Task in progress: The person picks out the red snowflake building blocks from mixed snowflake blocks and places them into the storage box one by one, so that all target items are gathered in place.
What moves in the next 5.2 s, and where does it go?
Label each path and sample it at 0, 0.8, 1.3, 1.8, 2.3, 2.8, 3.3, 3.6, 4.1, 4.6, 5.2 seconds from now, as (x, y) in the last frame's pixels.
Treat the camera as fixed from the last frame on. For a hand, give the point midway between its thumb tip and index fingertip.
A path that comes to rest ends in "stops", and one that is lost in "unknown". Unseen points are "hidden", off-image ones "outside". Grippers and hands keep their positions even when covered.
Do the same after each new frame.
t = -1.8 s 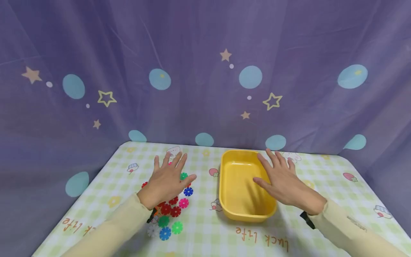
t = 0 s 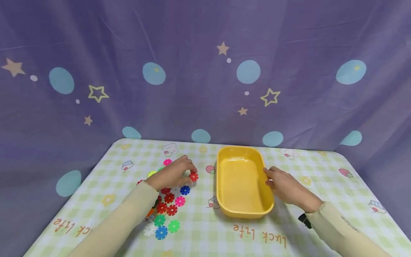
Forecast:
red snowflake block: (193, 176) (234, 198) (230, 201) stops
red snowflake block: hidden (170, 174) (170, 174) (170, 174) (170, 174) (170, 176) (164, 181) stops
left hand: (191, 179) (228, 199) (217, 181) (166, 174) (165, 176) (166, 179) (164, 176) (160, 181) (162, 182) stops

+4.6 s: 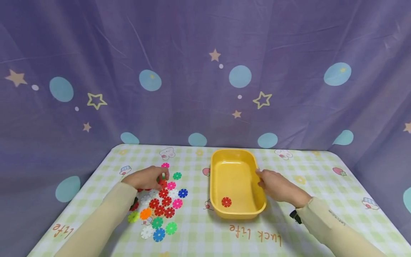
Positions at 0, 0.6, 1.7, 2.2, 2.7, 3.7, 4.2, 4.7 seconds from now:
red snowflake block: (163, 183) (162, 184) (163, 187) (192, 174) (227, 184) (224, 189) stops
left hand: (161, 186) (160, 187) (160, 189) (190, 178) (223, 187) (178, 177) (160, 193) (161, 194)

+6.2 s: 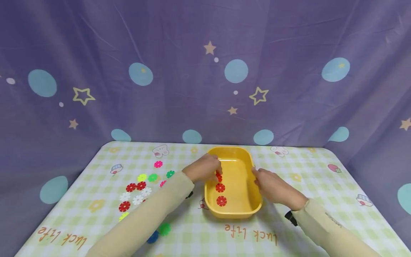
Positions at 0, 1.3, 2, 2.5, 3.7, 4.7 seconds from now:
red snowflake block: (160, 202) (160, 202) (162, 203) (161, 204) (218, 167) (218, 171)
left hand: (215, 178) (158, 197) (159, 205) (158, 208) (215, 169) (177, 181)

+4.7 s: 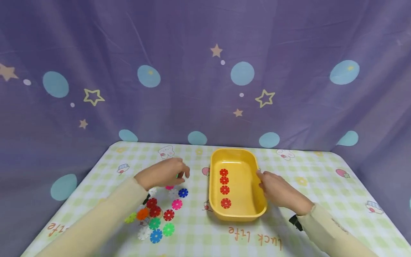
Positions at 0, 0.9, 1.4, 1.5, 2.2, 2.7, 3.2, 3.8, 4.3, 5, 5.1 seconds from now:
red snowflake block: (168, 215) (167, 213) (166, 216) (166, 218) (171, 211) (223, 165) hidden hidden hidden hidden (229, 168)
left hand: (182, 181) (164, 216) (166, 220) (165, 222) (171, 214) (220, 168) (220, 161) (221, 169) stops

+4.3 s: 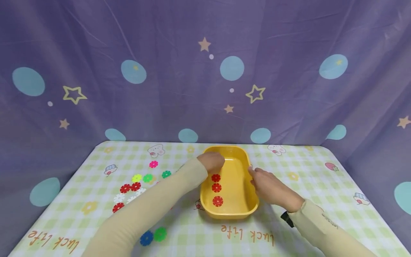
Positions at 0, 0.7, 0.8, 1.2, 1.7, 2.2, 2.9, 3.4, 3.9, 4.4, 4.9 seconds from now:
left hand: (213, 169) (214, 167) (214, 166) (215, 170) (216, 162) (219, 171) (215, 167) (214, 167) (212, 166) (161, 179) (138, 208)

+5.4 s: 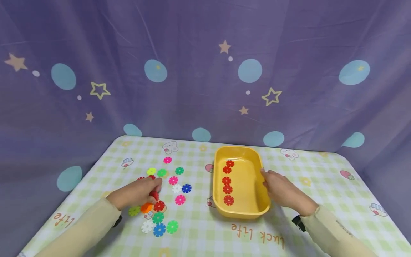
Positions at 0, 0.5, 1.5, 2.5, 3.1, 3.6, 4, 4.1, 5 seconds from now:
red snowflake block: (154, 195) (154, 198) (248, 203) stops
red snowflake block: (159, 206) (159, 206) (159, 206) (159, 206) (163, 207) (193, 192) (244, 185) (247, 184) (246, 191)
left hand: (152, 199) (152, 202) (240, 200) (154, 207) (160, 210) (190, 197) (239, 187) (242, 188) (203, 184)

